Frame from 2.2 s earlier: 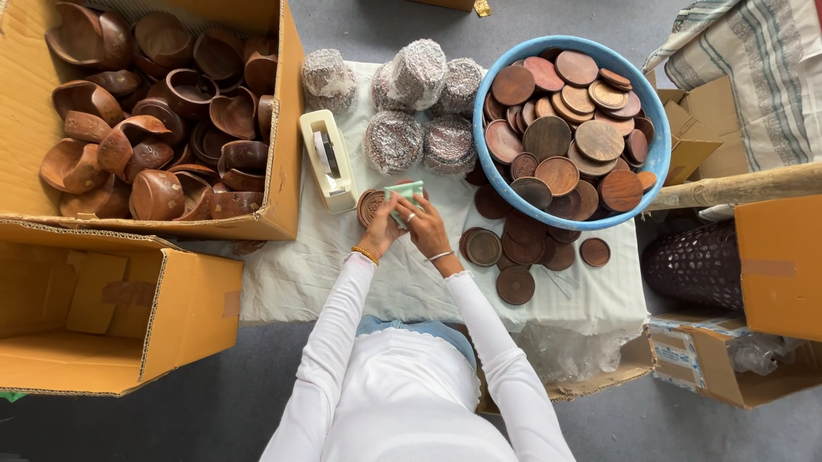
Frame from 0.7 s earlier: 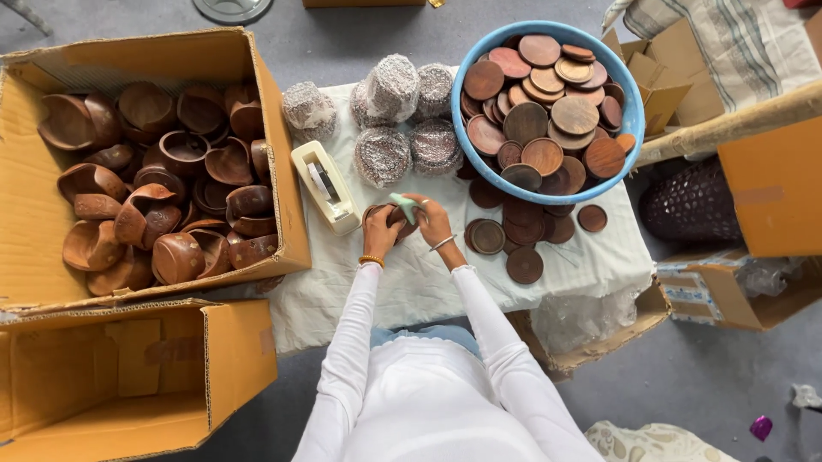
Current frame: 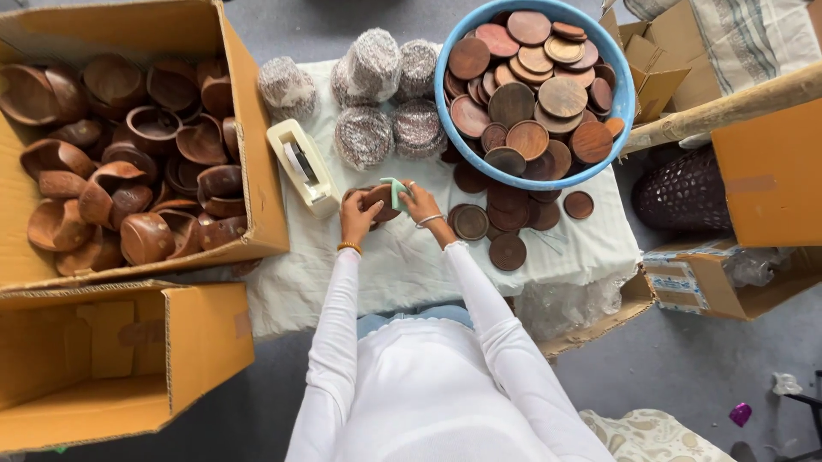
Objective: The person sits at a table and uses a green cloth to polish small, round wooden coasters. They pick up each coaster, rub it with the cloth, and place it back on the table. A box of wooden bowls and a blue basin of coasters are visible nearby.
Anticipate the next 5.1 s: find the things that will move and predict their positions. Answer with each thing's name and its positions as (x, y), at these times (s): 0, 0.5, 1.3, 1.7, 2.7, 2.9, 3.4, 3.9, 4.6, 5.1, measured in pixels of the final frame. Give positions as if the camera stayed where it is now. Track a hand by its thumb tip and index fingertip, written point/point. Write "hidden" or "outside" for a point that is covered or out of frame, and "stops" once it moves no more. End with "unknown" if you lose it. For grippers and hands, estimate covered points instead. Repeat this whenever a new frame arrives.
green polishing cloth: (396, 191) (384, 195) (383, 196) (390, 186) (408, 185) (412, 192) (397, 189) (395, 200) (371, 205) (384, 192)
left hand: (378, 198)/(369, 192) (380, 205)/(380, 198) (380, 200)/(372, 186) (389, 199)/(381, 193) (395, 206)/(389, 196) (391, 191)/(379, 181) (377, 192)/(399, 183) (362, 199)/(388, 189) stops
right hand: (400, 192)/(400, 181) (390, 197)/(384, 185) (385, 195)/(372, 181) (393, 181)/(388, 172) (411, 187)/(409, 175) (415, 193)/(416, 183) (400, 192)/(397, 178) (397, 206)/(392, 190) (380, 216)/(370, 200) (397, 200)/(383, 184)

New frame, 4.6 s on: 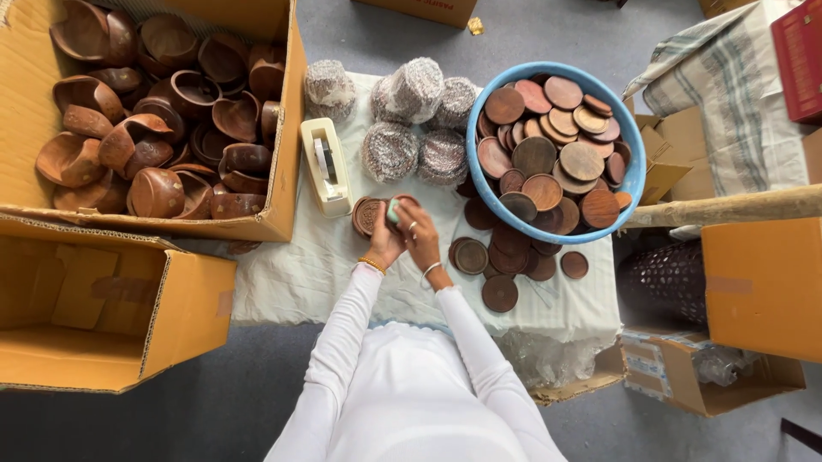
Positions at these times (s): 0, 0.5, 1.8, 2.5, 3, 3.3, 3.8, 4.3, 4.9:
green polishing cloth: (394, 212) (409, 202) (408, 210) (400, 222) (401, 213) (422, 207) (419, 209) (402, 217) (401, 212)
right hand: (400, 224)/(396, 207) (420, 213)/(411, 195) (417, 224)/(407, 204) (406, 238)/(394, 218) (407, 223)/(401, 205) (421, 216)/(425, 198) (423, 223)/(418, 202) (411, 234)/(402, 213) (406, 225)/(398, 205)

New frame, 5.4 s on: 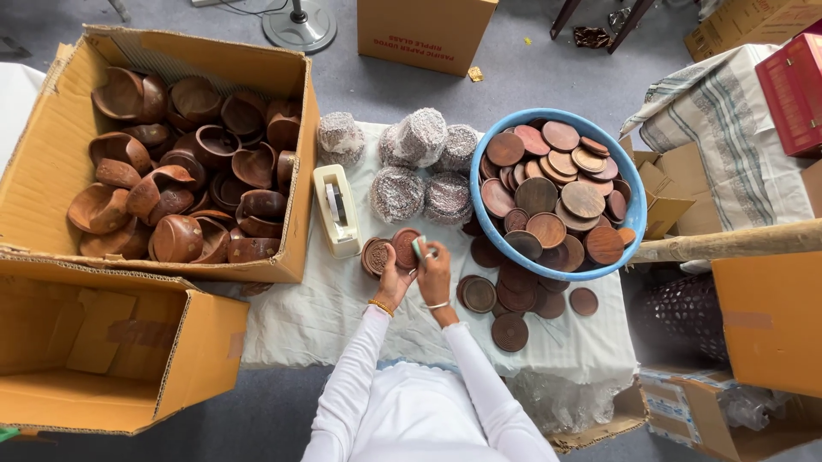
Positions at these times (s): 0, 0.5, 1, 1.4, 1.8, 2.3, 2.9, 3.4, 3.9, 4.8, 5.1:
green polishing cloth: (419, 248) (416, 243) (402, 247) (405, 244) (417, 235) (424, 241) (409, 234) (427, 217) (421, 230) (415, 234) (408, 241)
round reddish-brown wooden coaster: (406, 248) (407, 247) (408, 249) (409, 249) (405, 248) (406, 245) (412, 231) (410, 227) (406, 224) (408, 240) (411, 233)
left hand: (385, 244)/(409, 237) (389, 246)/(416, 240) (383, 248)/(408, 240) (383, 248)/(409, 239) (382, 248)/(408, 238) (387, 245)/(410, 237) (391, 233)/(405, 226) (393, 218)/(403, 215) (389, 221)/(399, 217) (392, 227)/(404, 229) (387, 227)/(398, 226)
right hand: (421, 260)/(419, 237) (412, 257)/(421, 234) (405, 260)/(405, 240) (412, 256)/(408, 240) (418, 242)/(417, 232) (422, 246)/(423, 236) (414, 253)/(408, 231) (430, 222)/(428, 208) (425, 235)/(422, 223) (416, 232)/(420, 223) (409, 245)/(408, 234)

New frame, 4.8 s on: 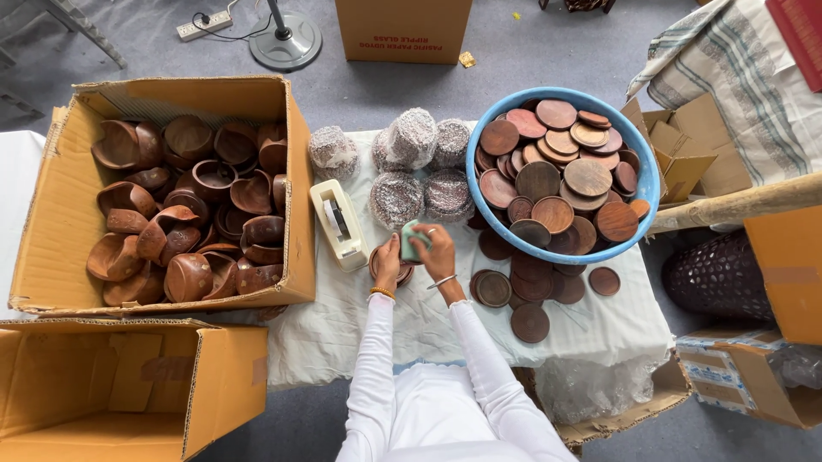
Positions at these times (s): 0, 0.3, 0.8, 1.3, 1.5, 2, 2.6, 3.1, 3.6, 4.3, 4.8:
green polishing cloth: (411, 240) (405, 248) (404, 242) (421, 232) (419, 236) (432, 236) (405, 238) (416, 237) (422, 241) (420, 242) (433, 242)
left hand: (392, 234)/(405, 234) (387, 235)/(398, 233) (388, 234)/(400, 230) (414, 241)/(415, 231) (414, 242)/(415, 233) (409, 237)/(409, 228) (411, 253)/(408, 239) (409, 251)/(410, 239) (419, 256)/(411, 248) stops
right hand: (412, 238)/(414, 228) (407, 251)/(404, 241) (407, 245)/(407, 236) (429, 236)/(422, 223) (428, 238)/(419, 226) (438, 232)/(438, 222) (416, 244)/(402, 230) (423, 241)/(418, 223) (429, 244)/(424, 230) (426, 246)/(420, 231) (435, 242)/(437, 230)

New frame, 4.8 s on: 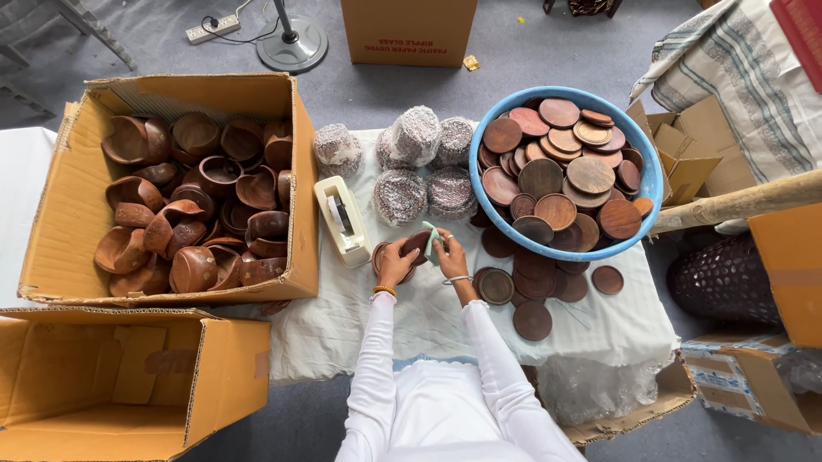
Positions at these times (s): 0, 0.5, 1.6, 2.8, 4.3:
green polishing cloth: (432, 239) (401, 242) (423, 238) (426, 233) (422, 229)
right hand: (433, 239)/(435, 227) (414, 250)/(400, 236) (429, 243)/(426, 225) (429, 238)/(429, 223) (429, 234)/(427, 218)

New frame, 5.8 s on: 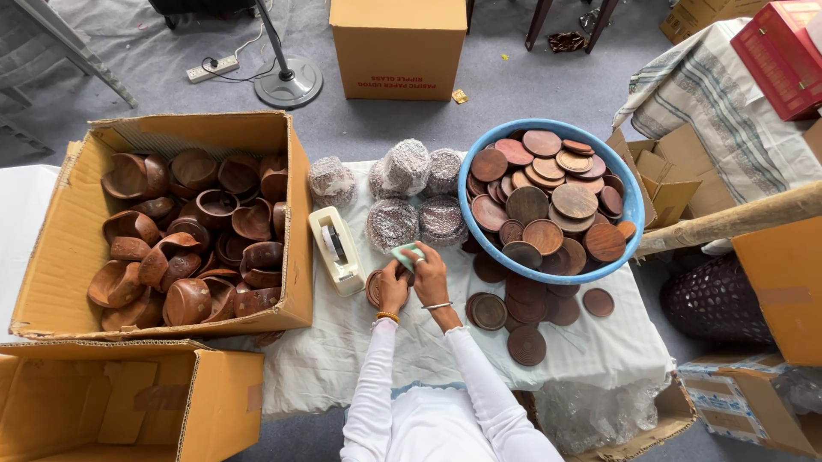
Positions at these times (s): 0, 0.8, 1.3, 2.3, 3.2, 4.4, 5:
green polishing cloth: (406, 254) (421, 250) (413, 249) (422, 253) (415, 264) (430, 259) (429, 261)
left hand: (409, 269)/(406, 256) (411, 264)/(410, 254) (410, 264)/(407, 254) (396, 256)/(402, 247) (388, 255)/(392, 244) (401, 259)/(403, 251) (400, 258)/(406, 253)
right hand: (416, 265)/(404, 248) (429, 256)/(426, 240) (424, 258)/(417, 240) (421, 261)/(420, 243) (417, 274)/(409, 263) (430, 265)/(425, 251) (430, 266)/(425, 252)

